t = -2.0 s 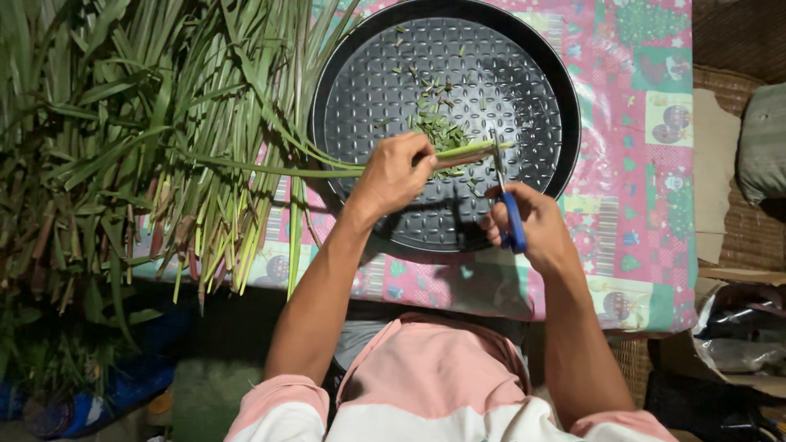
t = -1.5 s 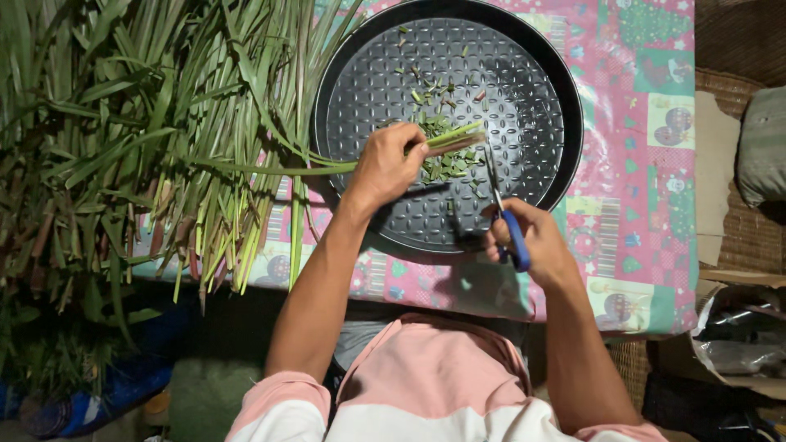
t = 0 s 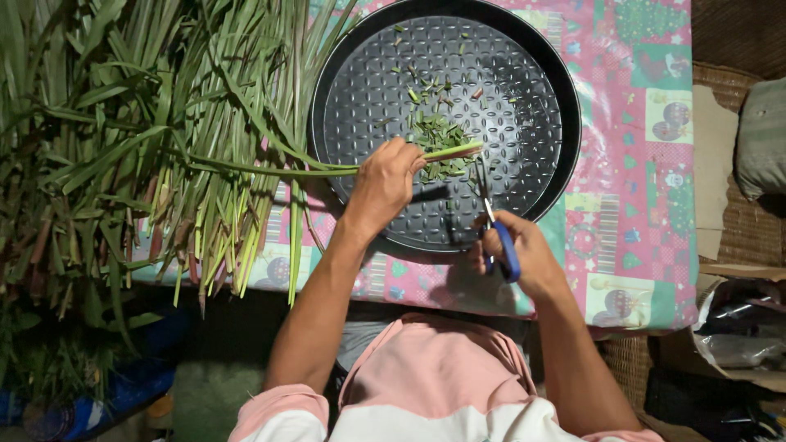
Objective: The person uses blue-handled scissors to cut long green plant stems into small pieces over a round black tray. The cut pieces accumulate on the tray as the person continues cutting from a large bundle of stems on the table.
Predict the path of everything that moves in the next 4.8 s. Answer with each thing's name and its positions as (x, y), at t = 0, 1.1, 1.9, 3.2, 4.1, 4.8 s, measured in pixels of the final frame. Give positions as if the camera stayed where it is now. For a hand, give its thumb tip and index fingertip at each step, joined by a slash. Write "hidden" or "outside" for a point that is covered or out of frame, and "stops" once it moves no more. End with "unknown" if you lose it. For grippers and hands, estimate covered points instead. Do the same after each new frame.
blue-handled scissors: (493, 221) (479, 219) (473, 219) (466, 228) stops
small bunch of long green stems: (336, 171) (334, 184) (333, 187) (331, 187) (331, 191) (332, 194)
left hand: (420, 161)/(418, 158) (419, 178)/(419, 179) (429, 180)/(425, 183) (426, 164)/(421, 170) (435, 172)/(429, 177) (436, 168)/(429, 169)
right hand: (481, 233)/(471, 230) (465, 223)/(464, 231) (461, 226)/(456, 226) (459, 238)/(447, 237) (456, 224)/(454, 231) (456, 236)/(451, 234)

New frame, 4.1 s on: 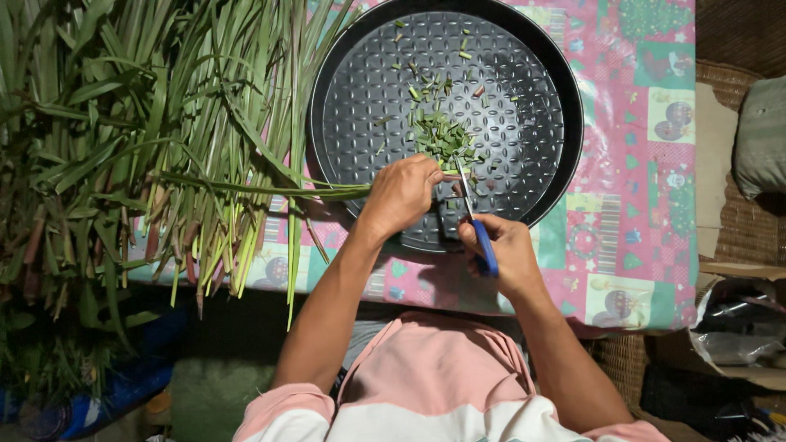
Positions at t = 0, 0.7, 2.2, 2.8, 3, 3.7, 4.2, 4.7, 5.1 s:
small bunch of long green stems: (334, 192) (335, 194) (332, 188) (337, 196) (337, 196) (334, 191) (340, 206) (342, 205) (343, 200)
left hand: (439, 172)/(433, 178) (440, 169)/(433, 170) (424, 171)/(438, 162) (446, 179)/(440, 178) (448, 179)/(443, 179) (440, 170)/(437, 167) (444, 177)/(441, 169) (441, 185)/(444, 178) (436, 180)/(451, 170)

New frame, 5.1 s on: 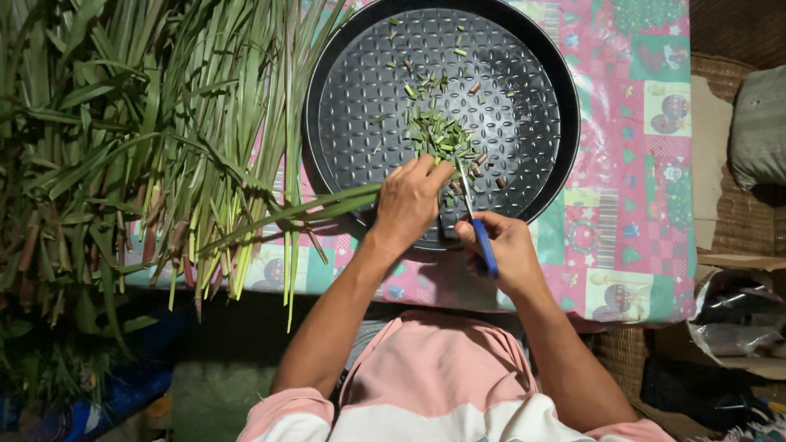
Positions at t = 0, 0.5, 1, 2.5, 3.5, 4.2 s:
left hand: (432, 180)/(448, 170) (439, 171)/(435, 163) (446, 185)/(441, 180) (446, 184)/(444, 178) (435, 169)/(444, 153) (446, 184)/(445, 170)
right hand: (460, 225)/(458, 229) (461, 240)/(457, 237) (459, 230)/(454, 224) (461, 231)/(459, 232) (467, 236)/(463, 236) (464, 230)/(460, 228)

